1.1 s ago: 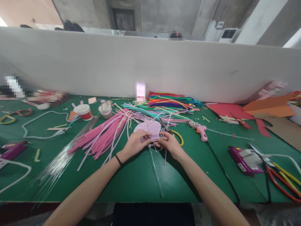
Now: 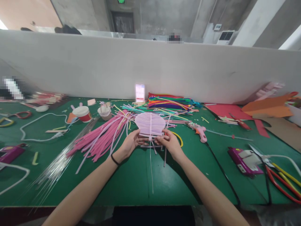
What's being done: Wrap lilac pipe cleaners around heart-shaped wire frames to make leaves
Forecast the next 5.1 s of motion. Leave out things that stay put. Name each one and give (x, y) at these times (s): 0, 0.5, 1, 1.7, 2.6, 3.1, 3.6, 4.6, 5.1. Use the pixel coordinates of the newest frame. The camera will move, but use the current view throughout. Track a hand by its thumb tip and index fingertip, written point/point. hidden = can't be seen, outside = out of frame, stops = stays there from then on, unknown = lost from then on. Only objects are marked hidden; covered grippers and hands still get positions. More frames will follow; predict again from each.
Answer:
lilac pipe-cleaner leaf on wire stem: (150, 125) (149, 125) (144, 123) (134, 119) (142, 123) (145, 124) (144, 124) (151, 125) (150, 124)
long lilac pipe cleaner: (166, 151) (166, 151) (166, 151) (166, 151) (168, 141) (185, 128) (198, 122) (167, 132) (169, 132)
scissors with red and yellow handles: (174, 134) (174, 134) (174, 134) (170, 135) (184, 138) stops
left hand: (142, 131)/(147, 132) (141, 132)/(146, 134) (135, 129)/(139, 132) (127, 125)/(132, 127) (135, 130)/(138, 132) (136, 130)/(140, 136) (136, 127)/(139, 135) (144, 132)/(147, 134) (144, 131)/(146, 134)
right hand: (158, 138)/(161, 132) (160, 136)/(161, 131) (159, 136)/(159, 137) (164, 142)/(170, 131) (165, 136)/(168, 137) (179, 126)/(175, 122) (186, 124)/(181, 123) (166, 130)/(164, 132) (167, 131)/(163, 132)

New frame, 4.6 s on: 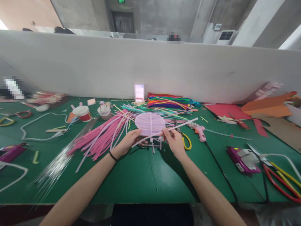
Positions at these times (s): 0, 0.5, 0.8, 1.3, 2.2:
lilac pipe-cleaner leaf on wire stem: (150, 124) (149, 123) (149, 123) (148, 122) (138, 123)
long lilac pipe cleaner: (165, 131) (167, 131) (167, 131) (164, 131) (191, 126)
left hand: (143, 131)/(147, 134) (143, 130)/(145, 133) (143, 130)/(145, 133) (142, 129)/(143, 135) (133, 125)/(135, 130)
right hand: (165, 129)/(162, 132) (165, 130)/(162, 131) (166, 130)/(162, 131) (165, 130)/(162, 131) (187, 123)/(183, 125)

